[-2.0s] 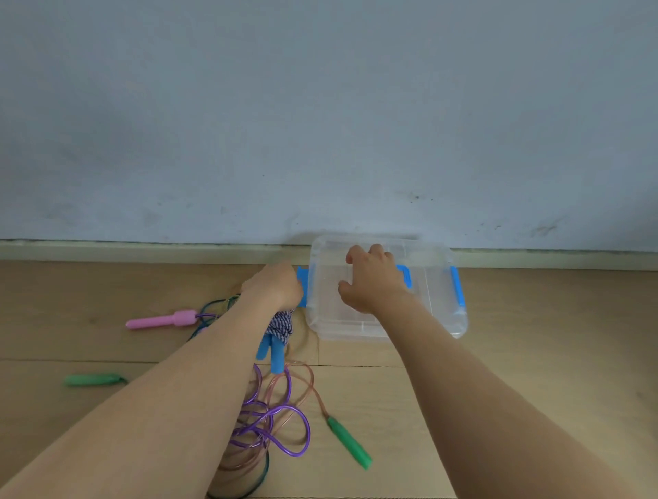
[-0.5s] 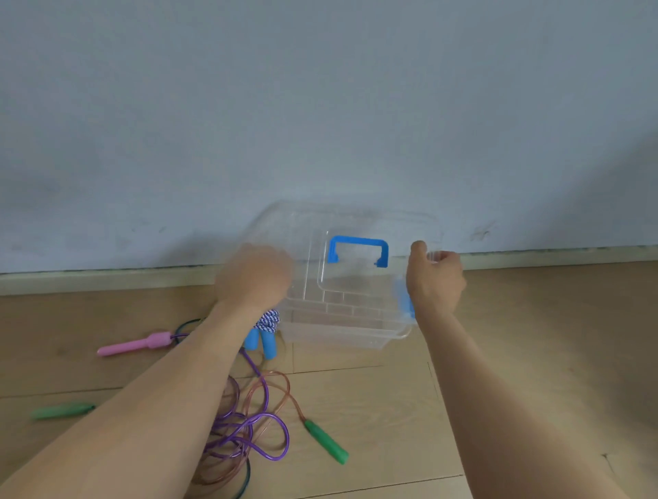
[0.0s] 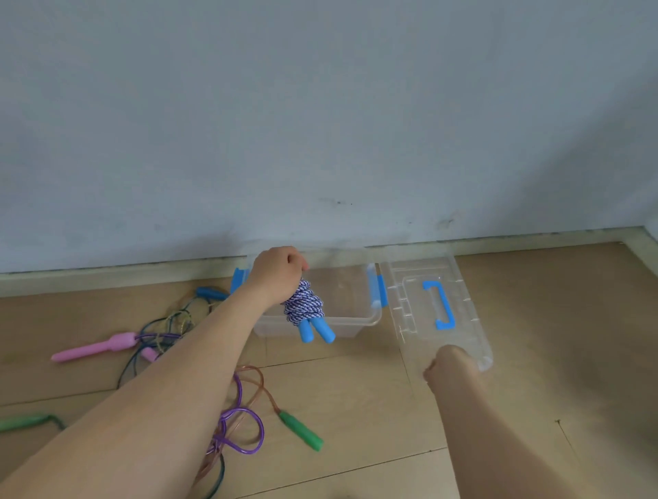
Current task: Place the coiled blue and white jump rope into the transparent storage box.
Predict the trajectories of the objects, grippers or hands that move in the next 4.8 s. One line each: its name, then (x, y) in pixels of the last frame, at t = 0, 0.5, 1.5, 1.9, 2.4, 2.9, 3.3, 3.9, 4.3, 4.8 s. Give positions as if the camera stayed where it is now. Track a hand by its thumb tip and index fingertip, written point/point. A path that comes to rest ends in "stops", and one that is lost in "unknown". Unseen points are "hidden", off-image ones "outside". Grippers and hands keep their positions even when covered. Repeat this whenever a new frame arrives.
blue and white jump rope: (305, 307) (311, 312) (269, 285) (275, 301) (275, 301) (275, 295) (272, 292) (150, 189) (107, 186) (122, 171)
transparent lid with blue handle: (436, 307) (400, 318) (376, 303) (376, 303) (376, 303) (376, 303) (376, 303) (376, 303) hidden hidden
left hand: (287, 257)/(302, 269) (296, 264)/(310, 274) (225, 296)/(238, 284) (200, 287)/(207, 287) (176, 240)/(192, 248) (209, 273)/(219, 281) (225, 268)/(239, 279) (186, 166)/(195, 180) (124, 149)/(158, 169) (144, 141)/(153, 159)
right hand: (426, 362)/(431, 365) (417, 343)/(412, 352) (275, 278)/(276, 278) (265, 262)/(259, 270) (242, 253)/(240, 252) (275, 310)/(280, 300) (271, 299)/(279, 296) (166, 174)/(171, 189) (183, 136)/(199, 154) (232, 159)/(218, 143)

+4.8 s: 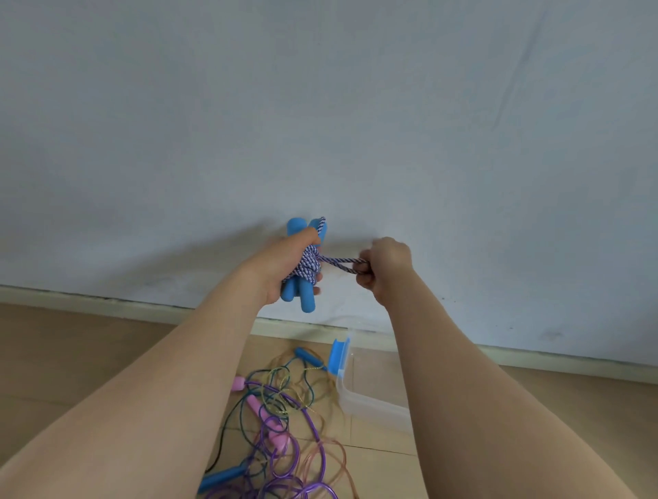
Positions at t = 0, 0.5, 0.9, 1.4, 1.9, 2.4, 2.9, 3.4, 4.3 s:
blue and white jump rope: (305, 264) (309, 286) (321, 296) (328, 254) (328, 249) (304, 259) (302, 280) (297, 273) (294, 255)
left hand: (322, 244)/(321, 255) (317, 268)/(287, 289) (320, 316)/(310, 291) (332, 274)/(328, 236) (338, 223)/(336, 224) (321, 255)/(307, 255) (323, 275)/(320, 266) (315, 264)/(317, 258) (297, 231)/(296, 240)
right hand: (375, 261)/(368, 249) (341, 247)/(326, 249) (310, 248)/(303, 262) (349, 239)/(347, 264) (362, 242)/(380, 253) (332, 245)/(337, 262) (349, 227)/(339, 239) (321, 252)/(318, 250) (306, 269)/(311, 258)

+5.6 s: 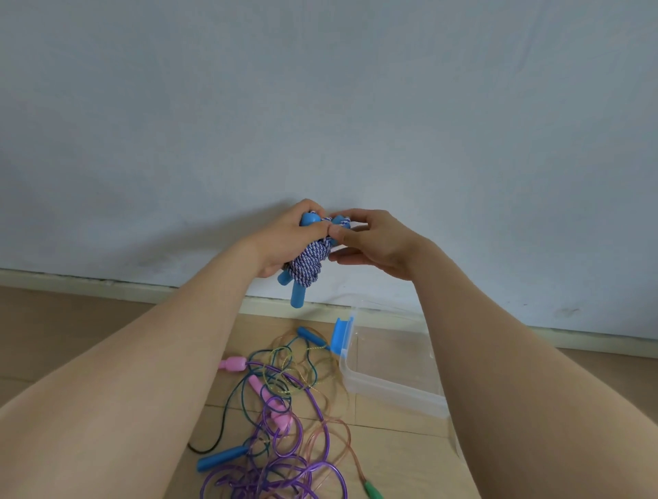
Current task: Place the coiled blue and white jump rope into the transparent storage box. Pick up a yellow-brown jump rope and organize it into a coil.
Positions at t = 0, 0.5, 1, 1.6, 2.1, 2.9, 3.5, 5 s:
blue and white jump rope: (311, 257) (328, 255) (320, 256) (313, 251) (327, 241) (385, 307) (373, 347) (364, 349)
left hand: (333, 225)/(327, 224) (338, 213)/(342, 224) (333, 225)/(335, 227) (325, 215)/(328, 222) (343, 211)/(346, 208) (364, 266)/(355, 285) (332, 308)/(327, 318) (256, 293)/(269, 302)
right hand: (330, 229)/(327, 222) (341, 227)/(335, 222) (335, 221)/(335, 230) (332, 218)/(338, 231) (340, 219)/(333, 233) (366, 314)/(382, 294) (368, 340)/(374, 332) (302, 356)/(297, 357)

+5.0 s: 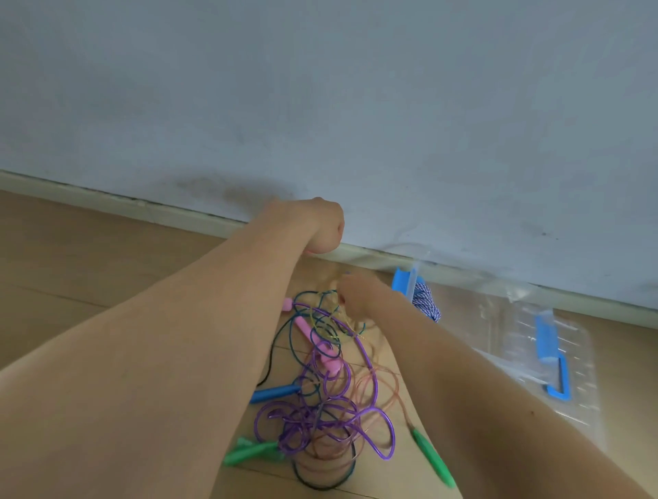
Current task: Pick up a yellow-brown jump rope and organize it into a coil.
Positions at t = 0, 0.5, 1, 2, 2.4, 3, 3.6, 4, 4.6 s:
yellow-brown jump rope with blue handles: (331, 319) (388, 230) (460, 102) (560, 108) (483, 149) (407, 152) (443, 186) (426, 117) (416, 135)
left hand: (324, 233)/(335, 244) (373, 215)/(375, 213) (392, 142)/(398, 160) (503, 47)/(484, 157) (451, 170)/(446, 191) (389, 41)/(394, 81) (439, 201)/(432, 210) (402, 69)/(414, 90) (380, 79)/(377, 104)
right hand: (358, 304)/(351, 304) (403, 121)/(386, 122) outside outside/(575, 20) (573, 57)/(544, 66) (424, 214)/(413, 232) (487, 69)/(474, 71) (442, 197)/(420, 190) (473, 125)/(450, 147)

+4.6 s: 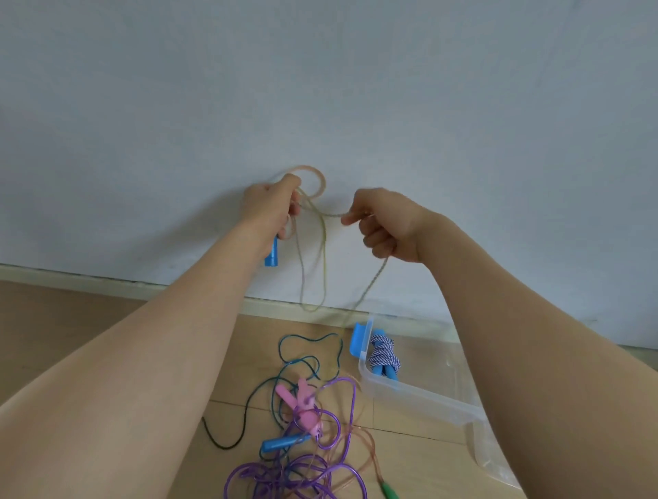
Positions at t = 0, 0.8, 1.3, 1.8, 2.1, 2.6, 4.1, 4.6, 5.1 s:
yellow-brown jump rope with blue handles: (311, 221) (335, 229) (336, 197) (305, 210) (306, 244) (312, 261) (292, 255) (332, 261) (326, 269)
purple jump rope with pink handles: (300, 437) (300, 437) (291, 421) (292, 411) (292, 409) (293, 403) (284, 417) stops
left hand: (297, 186)/(299, 201) (344, 217)/(346, 223) (325, 156)/(337, 162) (288, 167)/(304, 175) (316, 205)/(308, 208) (339, 252)/(317, 256) (286, 247)/(289, 250) (307, 255)/(332, 244) (291, 229)/(295, 236)
right hand: (356, 210)/(346, 225) (394, 171)/(382, 169) (308, 276)/(311, 277) (340, 253)/(339, 272) (339, 236)/(331, 242) (364, 217)/(361, 220) (331, 230)/(317, 233) (340, 252)/(345, 257) (358, 229)/(329, 225)

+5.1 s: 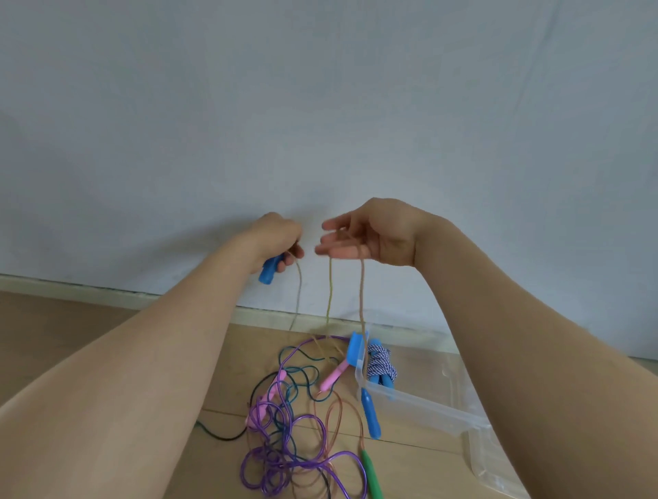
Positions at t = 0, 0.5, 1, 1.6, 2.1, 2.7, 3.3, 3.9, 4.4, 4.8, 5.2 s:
yellow-brown jump rope with blue handles: (324, 278) (328, 255) (318, 278) (321, 263) (316, 261) (320, 266) (320, 275) (315, 281) (317, 269) (315, 260) (322, 275)
left hand: (290, 240)/(294, 247) (331, 243)/(345, 259) (330, 246)/(331, 263) (331, 228)/(335, 247) (326, 221)/(330, 242) (331, 226)/(335, 247) (332, 260)/(329, 281) (325, 284)/(330, 287) (325, 261)/(331, 275) (321, 256)/(326, 262) (311, 282)/(325, 293)
right hand: (353, 239)/(326, 235) (381, 180)/(384, 201) (370, 241)/(365, 235) (366, 221)/(349, 230) (348, 258)/(347, 251) (350, 234)/(342, 244) (357, 220)/(350, 234) (331, 255)/(332, 264) (331, 236)/(328, 255) (344, 260)/(338, 278) (318, 277)/(323, 291)

